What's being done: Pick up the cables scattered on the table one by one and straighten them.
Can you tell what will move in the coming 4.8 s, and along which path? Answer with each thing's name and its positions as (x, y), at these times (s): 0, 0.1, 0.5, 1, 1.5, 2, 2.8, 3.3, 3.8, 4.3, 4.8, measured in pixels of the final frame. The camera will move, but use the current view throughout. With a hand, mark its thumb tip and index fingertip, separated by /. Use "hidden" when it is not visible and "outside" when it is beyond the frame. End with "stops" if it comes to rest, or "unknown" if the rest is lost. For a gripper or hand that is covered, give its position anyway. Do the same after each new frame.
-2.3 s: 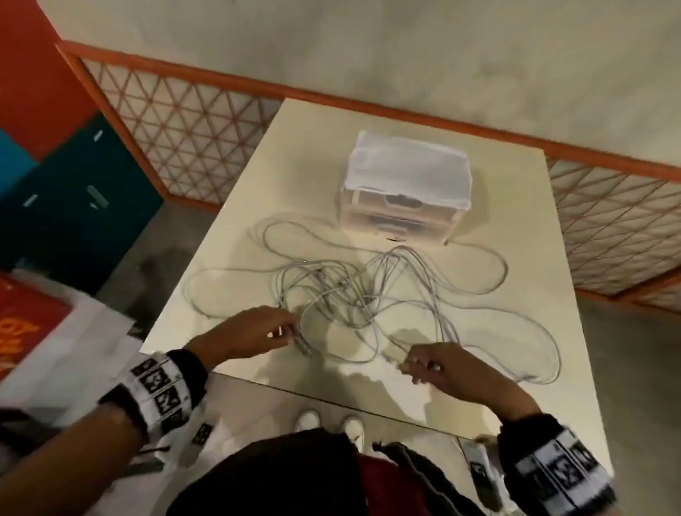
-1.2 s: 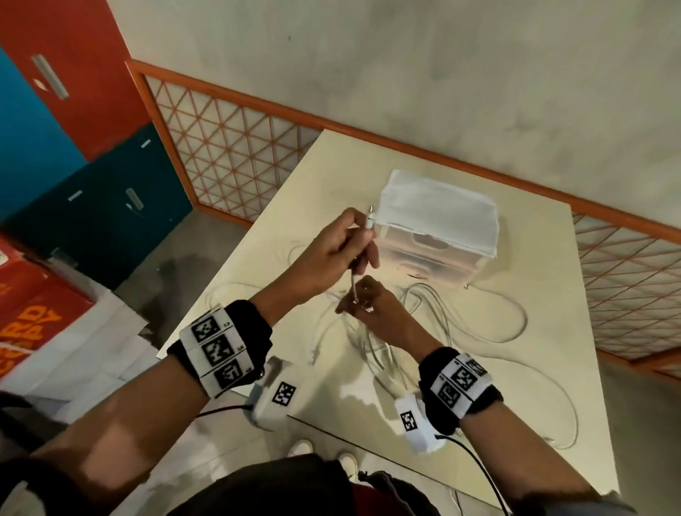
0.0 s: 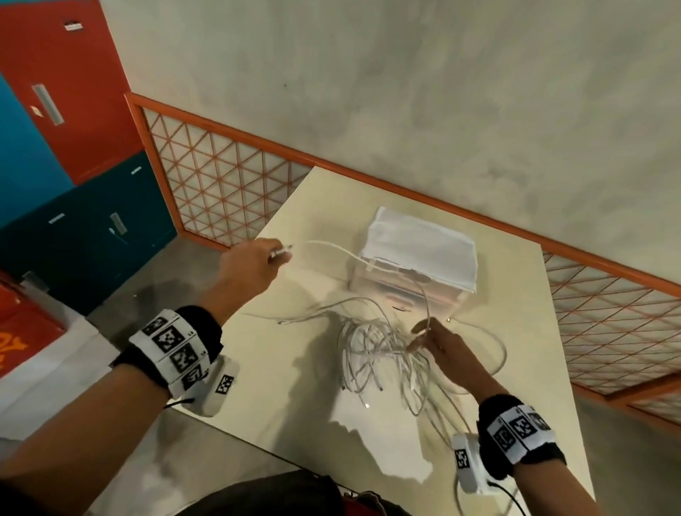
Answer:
left hand: (289, 250)/(279, 253) (285, 280)/(268, 267) (369, 279)/(377, 283) (326, 243)/(329, 251) (311, 375)/(293, 370) (328, 374)/(304, 377) (340, 292)/(348, 308) (353, 266)/(361, 280) (355, 283)/(334, 274) (354, 286)/(346, 292) (295, 266)/(293, 280)
right hand: (421, 337)/(412, 337) (428, 312)/(417, 311) (386, 284)/(375, 286) (412, 343)/(405, 348) (447, 341)/(434, 336) (453, 372)/(427, 367) (424, 305)/(417, 302) (323, 342)/(321, 327) (394, 346)/(397, 347) (399, 323)/(409, 339) (462, 285)/(464, 299)

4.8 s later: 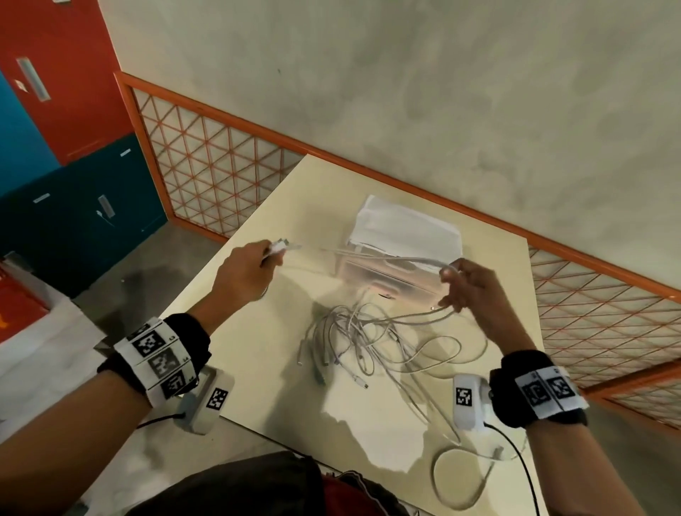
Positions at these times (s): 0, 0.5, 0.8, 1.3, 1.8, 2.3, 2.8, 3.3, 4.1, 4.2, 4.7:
bunch of white cables: (367, 338) (364, 335) (359, 332) (368, 339) (387, 326) (378, 335) (378, 327) (375, 336) (376, 335) (375, 329) (364, 332)
left hand: (280, 247)/(278, 262) (355, 273)/(349, 271) (347, 249)/(341, 268) (342, 331)/(341, 342) (310, 281)/(307, 296) (366, 289)/(359, 305) (326, 260)/(318, 272) (302, 320)/(277, 333) (307, 380)/(291, 358) (312, 366)/(291, 348) (364, 283)/(352, 274)
right hand: (442, 269)/(443, 283) (377, 275)/(388, 294) (387, 270)/(393, 290) (415, 304)/(418, 318) (418, 296)/(438, 291) (392, 286)/(402, 293) (442, 287)/(436, 294) (410, 358)/(426, 401) (403, 261)/(397, 264) (427, 237)/(417, 242) (354, 249)/(359, 250)

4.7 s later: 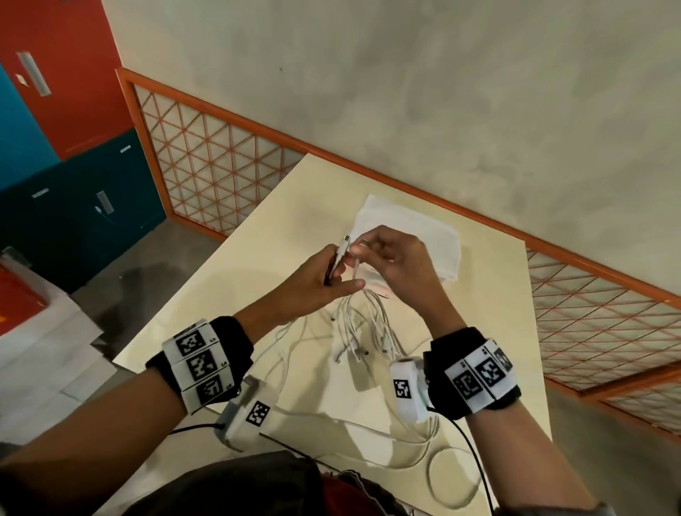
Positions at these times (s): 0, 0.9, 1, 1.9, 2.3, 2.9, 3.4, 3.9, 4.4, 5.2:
left hand: (362, 282)/(351, 272) (320, 231)/(317, 244) (344, 272)/(333, 269) (322, 253)/(312, 268) (306, 247)/(298, 261) (342, 251)/(335, 265) (332, 240)/(330, 256) (306, 219)/(299, 240) (266, 224)/(262, 232) (313, 277)/(317, 280)
right hand: (353, 247)/(358, 248) (393, 339)/(394, 349) (384, 330)/(385, 334) (394, 326)/(399, 329) (406, 335)/(411, 335) (355, 315)/(353, 303) (359, 310)/(363, 311) (394, 300)/(399, 300) (412, 352)/(414, 352) (409, 334)/(398, 340)

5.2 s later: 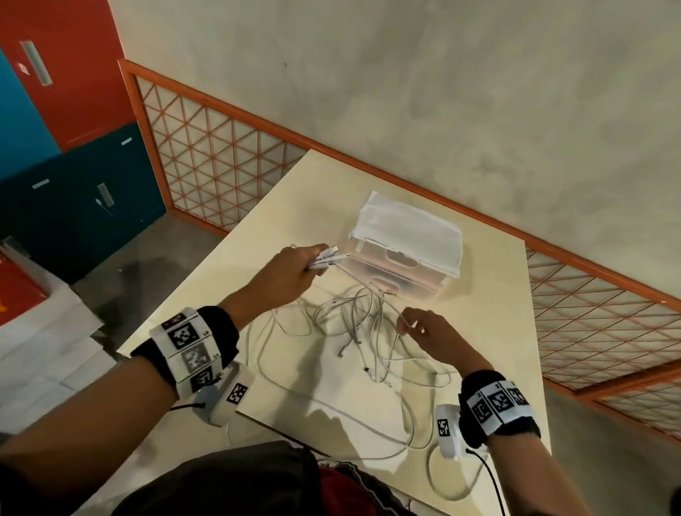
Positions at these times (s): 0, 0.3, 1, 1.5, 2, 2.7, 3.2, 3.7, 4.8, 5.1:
bunch of white cables: (356, 330) (353, 334) (343, 340) (355, 329) (337, 331) (335, 340) (329, 338) (331, 335) (345, 345) (349, 348)
left hand: (319, 270)/(324, 273) (303, 322)/(288, 321) (308, 356)/(298, 366) (328, 313)/(314, 311) (329, 277)/(332, 291) (344, 289)/(348, 314) (330, 286)/(345, 304) (337, 284)/(351, 296) (299, 215)/(295, 245) (344, 288)/(331, 284)
right hand: (412, 329)/(402, 335) (413, 337)/(411, 336) (361, 399)/(369, 384) (405, 272)/(406, 276) (347, 319)/(354, 311) (347, 285)/(346, 274) (344, 277)/(345, 255) (344, 273)/(342, 260) (385, 312)/(397, 343) (386, 285)/(396, 294)

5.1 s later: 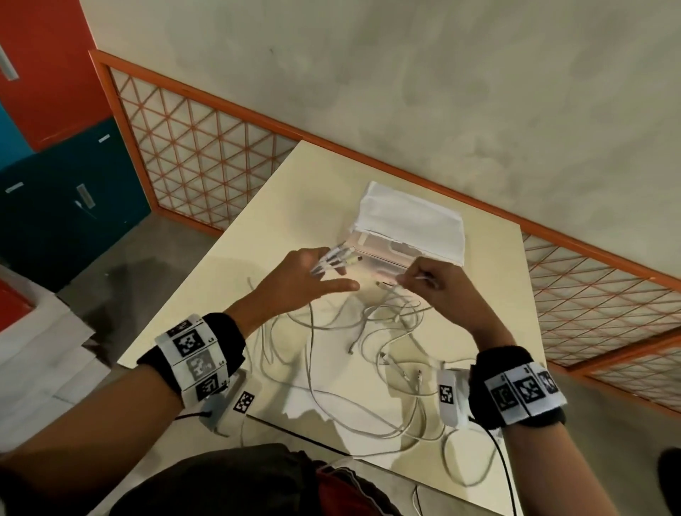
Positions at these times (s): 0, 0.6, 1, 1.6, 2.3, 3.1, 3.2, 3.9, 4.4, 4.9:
bunch of white cables: (364, 346) (359, 345) (355, 352) (357, 352) (370, 361) (360, 367) (356, 363) (358, 356) (358, 339) (363, 334)
left hand: (356, 284)/(341, 280) (264, 222)/(252, 231) (345, 283)/(346, 259) (324, 247)/(314, 259) (303, 317)/(290, 309) (339, 326)/(316, 325) (338, 324)/(321, 323) (362, 276)/(342, 290) (370, 256)/(371, 275) (341, 195)/(350, 214)
right hand: (397, 278)/(408, 288) (411, 310)/(412, 333) (386, 295)/(379, 307) (423, 329)/(410, 325) (461, 315)/(454, 332) (416, 341)/(423, 350) (430, 341)/(430, 334) (401, 306)/(395, 294) (367, 304)/(370, 287) (384, 322)/(384, 358)

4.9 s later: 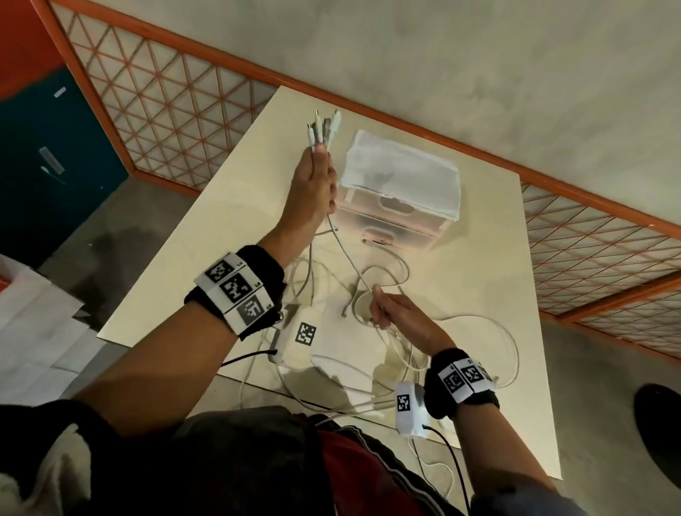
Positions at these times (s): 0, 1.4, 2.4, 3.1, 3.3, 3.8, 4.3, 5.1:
bunch of white cables: (351, 298) (364, 317) (328, 317) (341, 305) (349, 307) (345, 301) (362, 324) (363, 317)
left hand: (321, 144)/(332, 167) (361, 241)/(344, 218) (342, 236)/(324, 264) (374, 234)/(356, 229) (378, 216)/(372, 225) (346, 166)/(353, 184) (397, 232)/(386, 238) (335, 181)/(322, 189)
right hand: (373, 284)/(374, 321) (412, 283)/(412, 297) (378, 314)/(366, 302) (385, 209)/(384, 213) (392, 199)/(392, 201) (384, 272)/(386, 300) (407, 255)/(399, 267) (460, 261)/(446, 268)

